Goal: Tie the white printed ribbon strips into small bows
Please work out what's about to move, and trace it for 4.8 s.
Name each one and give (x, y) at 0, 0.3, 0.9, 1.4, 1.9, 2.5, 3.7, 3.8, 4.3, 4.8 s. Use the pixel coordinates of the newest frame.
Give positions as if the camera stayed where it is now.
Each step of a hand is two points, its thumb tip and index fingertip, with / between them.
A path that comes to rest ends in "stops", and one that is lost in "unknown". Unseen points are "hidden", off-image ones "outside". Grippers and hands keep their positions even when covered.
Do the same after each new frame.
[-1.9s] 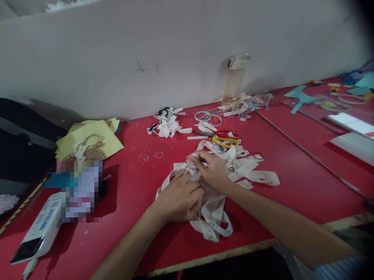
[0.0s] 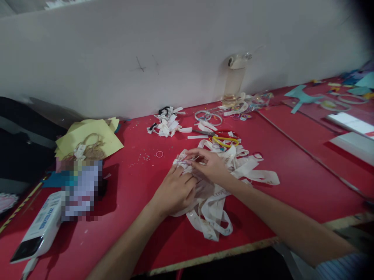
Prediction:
left hand: (194, 186)/(193, 186) (194, 186)/(198, 182) (195, 189)/(200, 182) (199, 196)/(200, 194) (197, 191)/(200, 188) (192, 183)/(196, 181) (192, 186)/(197, 186) (192, 185)/(197, 186) (195, 188)/(199, 188) (197, 194)/(195, 195)
right hand: (189, 162)/(186, 154) (189, 163)/(185, 162) (190, 166)/(185, 167) (186, 167)/(188, 169) (186, 165)/(186, 163) (188, 165)/(184, 165) (193, 166)/(186, 164) (193, 166)/(185, 164) (192, 168)/(190, 168) (188, 169)/(190, 169)

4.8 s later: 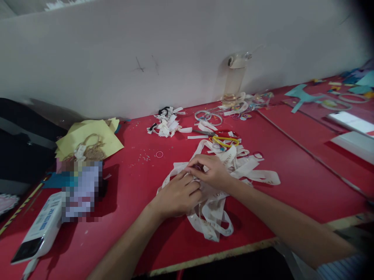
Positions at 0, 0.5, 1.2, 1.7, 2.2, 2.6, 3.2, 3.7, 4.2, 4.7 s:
white printed ribbon: (183, 168) (183, 167) (183, 167) (183, 167) (185, 161) (183, 160) (180, 161) stops
left hand: (198, 194)/(196, 195) (197, 193)/(195, 194) (196, 191)/(195, 194) (196, 190)/(204, 190) (172, 172)/(180, 155) (166, 169)/(173, 150) (165, 165)/(170, 149) stops
right hand: (188, 170)/(190, 170) (189, 165)/(193, 169) (186, 166)/(193, 174) (187, 164)/(197, 173) (191, 161)/(192, 165) (191, 164)/(190, 164) (186, 170)/(186, 159) stops

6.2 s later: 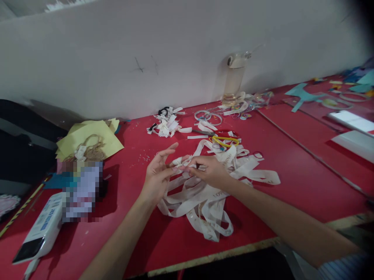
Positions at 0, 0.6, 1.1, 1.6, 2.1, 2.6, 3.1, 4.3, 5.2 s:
white printed ribbon: (180, 163) (182, 161) (187, 170) (187, 172) (187, 165) (187, 170) (184, 163) (180, 159) (182, 159)
left hand: (179, 169)/(175, 153) (178, 165)/(180, 159) (191, 180)/(194, 160) (196, 185)/(198, 163) (185, 178)/(188, 153) (192, 180)/(196, 158) (196, 187)/(211, 168) (170, 164)/(169, 144) (177, 164)/(178, 148)
right hand: (186, 169)/(190, 174) (186, 169)/(188, 172) (191, 162)/(188, 161) (192, 166)/(191, 167) (192, 166)/(193, 167) (192, 164)/(190, 162) (194, 165)/(194, 163) (188, 166)/(186, 163) (192, 165)/(192, 163)

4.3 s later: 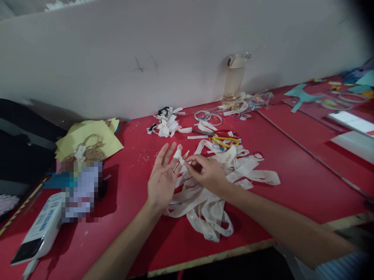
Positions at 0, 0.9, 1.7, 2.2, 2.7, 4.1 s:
white printed ribbon: (181, 159) (183, 159) (184, 158) (185, 162) (194, 153) (182, 158)
left hand: (171, 164)/(169, 144) (177, 164)/(178, 148) (182, 165)/(184, 151) (180, 164)/(185, 152) (183, 165)/(186, 154) (182, 164)/(181, 165)
right hand: (188, 167)/(186, 163) (193, 166)/(192, 163) (188, 170)/(187, 169) (189, 165)/(189, 165) (196, 153)/(197, 156) (188, 164)/(186, 161)

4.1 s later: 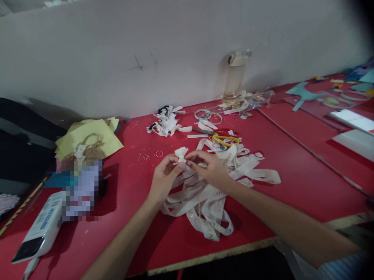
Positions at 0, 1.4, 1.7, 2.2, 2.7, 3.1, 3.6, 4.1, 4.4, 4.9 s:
white printed ribbon: (182, 157) (181, 162) (183, 166) (182, 166) (182, 167) (183, 158) (182, 157) (182, 155) (183, 158) (181, 162)
left hand: (182, 163)/(181, 164) (178, 161)/(173, 171) (179, 162)/(173, 173) (181, 166)/(176, 173) (179, 162)/(174, 170) (183, 164)/(180, 165) (182, 164)/(181, 166) (181, 163)/(183, 164) (182, 164)/(178, 165) (181, 164)/(175, 166)
right hand: (188, 163)/(185, 160) (189, 162)/(185, 154) (186, 165)/(183, 165) (186, 168)/(183, 169) (186, 168)/(180, 166) (187, 162)/(185, 156) (194, 160)/(187, 161) (187, 166)/(185, 162) (186, 168)/(185, 168) (183, 173)/(185, 173)

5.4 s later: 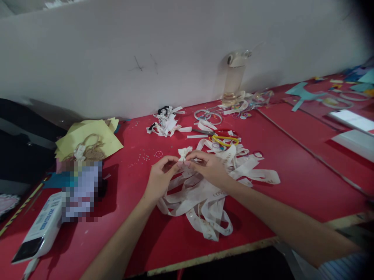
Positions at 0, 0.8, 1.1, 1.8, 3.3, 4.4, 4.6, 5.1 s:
white printed ribbon: (184, 156) (184, 158) (184, 158) (186, 159) (181, 158) (185, 167) (188, 175) (189, 173)
left hand: (181, 163)/(181, 163) (181, 165)/(180, 166) (182, 167)/(180, 166) (182, 167)/(180, 167) (182, 166)/(179, 168) (181, 164)/(176, 169) (186, 170)/(180, 174) (187, 172)/(183, 172)
right hand: (186, 163)/(185, 163) (186, 166)/(188, 167) (186, 167)/(188, 168) (186, 170)/(190, 168) (187, 166)/(186, 168) (190, 159)/(190, 159) (185, 167)/(188, 169) (187, 164)/(192, 171)

